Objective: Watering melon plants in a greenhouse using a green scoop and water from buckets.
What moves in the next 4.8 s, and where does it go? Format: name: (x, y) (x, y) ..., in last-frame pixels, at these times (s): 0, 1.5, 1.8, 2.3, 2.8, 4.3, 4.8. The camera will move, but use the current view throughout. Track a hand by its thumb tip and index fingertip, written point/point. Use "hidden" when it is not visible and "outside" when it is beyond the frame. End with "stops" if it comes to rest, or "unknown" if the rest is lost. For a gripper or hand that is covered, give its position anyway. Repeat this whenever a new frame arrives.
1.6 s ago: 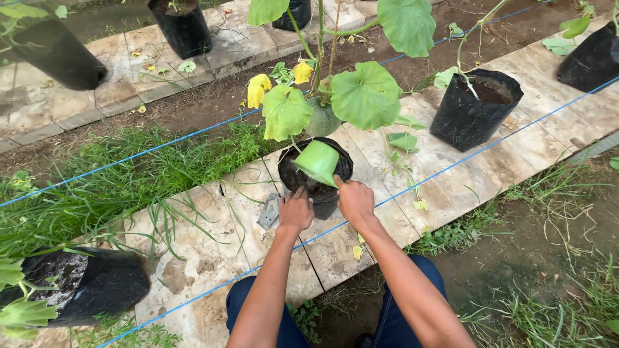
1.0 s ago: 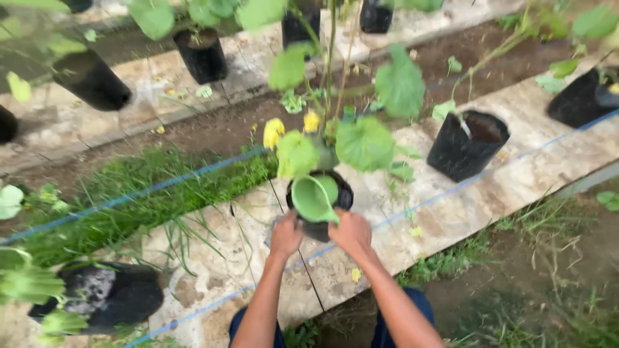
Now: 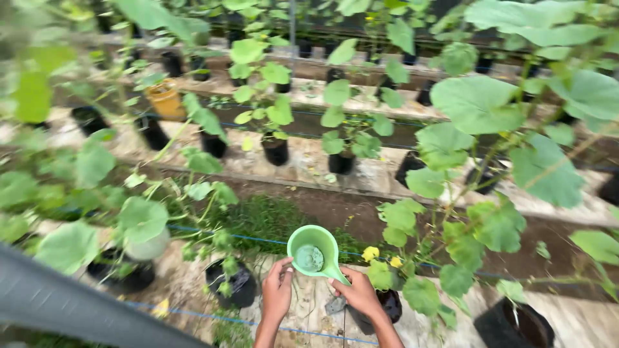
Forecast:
green plastic scoop: (314, 251) (129, 299) (107, 290) (72, 267) (1, 274) outside (35, 310)
left hand: (290, 269)/(292, 259) (126, 342)/(101, 339) (86, 347)/(63, 344) (16, 337)/outside outside outside outside
right hand: (331, 280)/(329, 272) (170, 297)/(165, 293) (148, 289)/(143, 288) (113, 266)/(111, 267) (46, 274)/(45, 271) outside (50, 315)/(55, 314)

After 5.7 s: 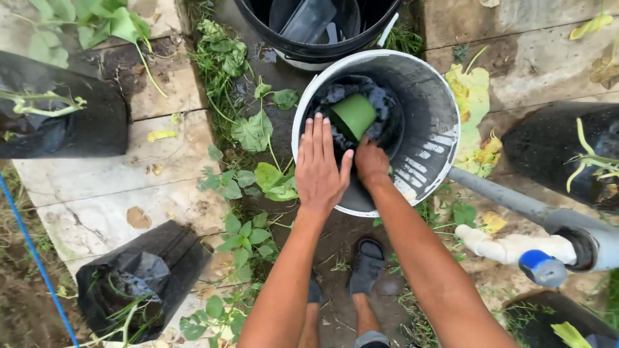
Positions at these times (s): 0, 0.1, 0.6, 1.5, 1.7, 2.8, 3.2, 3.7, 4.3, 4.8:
green plastic scoop: (353, 116) (348, 121) (335, 114) (351, 131) (349, 142) hidden hidden hidden outside outside
left hand: (350, 150)/(324, 119) (347, 148)/(324, 118) (346, 149)/(327, 116) (323, 183)/(254, 126) (299, 222)/(215, 138) unknown
right hand: (361, 151)/(367, 141) (351, 152)/(361, 143) (352, 143)/(348, 150) (373, 176)/(368, 180) (373, 200)/(368, 199) unknown

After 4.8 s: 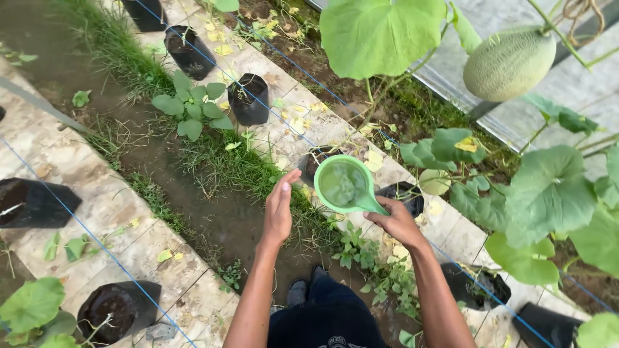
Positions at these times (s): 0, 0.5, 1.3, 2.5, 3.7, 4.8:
green plastic scoop: (344, 185) (344, 160) (336, 152) (332, 167) (329, 155) (322, 149)
left hand: (285, 183)/(297, 170) (286, 153)/(301, 144) (288, 125)/(303, 129) (314, 165)/(316, 158) (310, 172)/(315, 166) (312, 167)/(316, 163)
right hand: (365, 215)/(363, 204) (363, 190)/(362, 179) (345, 180)/(349, 168) (334, 184)/(336, 180) (329, 171)/(337, 164) (324, 171)/(326, 155)

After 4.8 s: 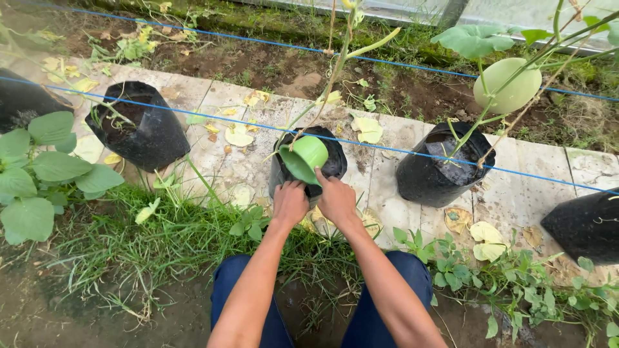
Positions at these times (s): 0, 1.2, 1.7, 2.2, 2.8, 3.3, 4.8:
green plastic scoop: (305, 159) (367, 189) (554, 222) outside hidden hidden hidden
left hand: (302, 196)/(305, 185) (335, 194)/(336, 185) (483, 216)/(490, 203) outside unknown
right hand: (327, 195)/(316, 166) (383, 225)/(391, 197) (580, 325)/(603, 275) outside unknown

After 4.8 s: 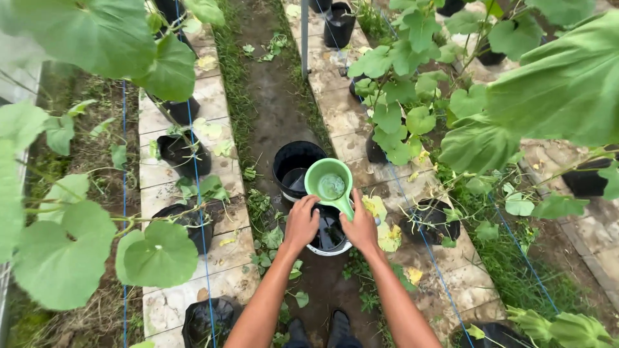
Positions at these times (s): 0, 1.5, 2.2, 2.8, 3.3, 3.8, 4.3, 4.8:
green plastic scoop: (329, 183) (321, 216) (318, 220) (318, 215) (324, 215) (315, 212) (326, 190) (372, 180)
left hand: (317, 210)/(318, 200) (313, 221)/(309, 211) (313, 225)/(310, 211) (313, 221)/(303, 208) (308, 219)/(302, 209) (298, 215)/(294, 204) (298, 195)/(295, 179) (324, 182)/(323, 169)
right hand: (342, 215)/(357, 188) (327, 232)/(329, 228) (324, 228)/(323, 232) (329, 228)/(327, 232) (335, 232)/(332, 235) (327, 233)/(325, 238) (341, 219)/(335, 220) (391, 220)/(382, 212)

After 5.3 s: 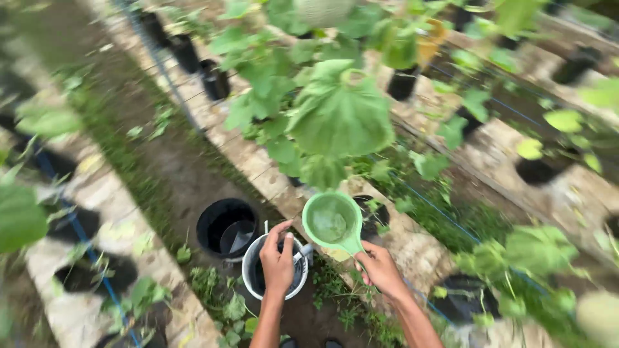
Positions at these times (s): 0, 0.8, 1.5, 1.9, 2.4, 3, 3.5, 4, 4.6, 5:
green plastic scoop: (333, 220) outside outside hidden hidden hidden hidden hidden hidden hidden
left hand: (289, 234)/(289, 222) (432, 333)/(439, 325) outside outside unknown
right hand: (355, 253)/(346, 248) outside outside unknown

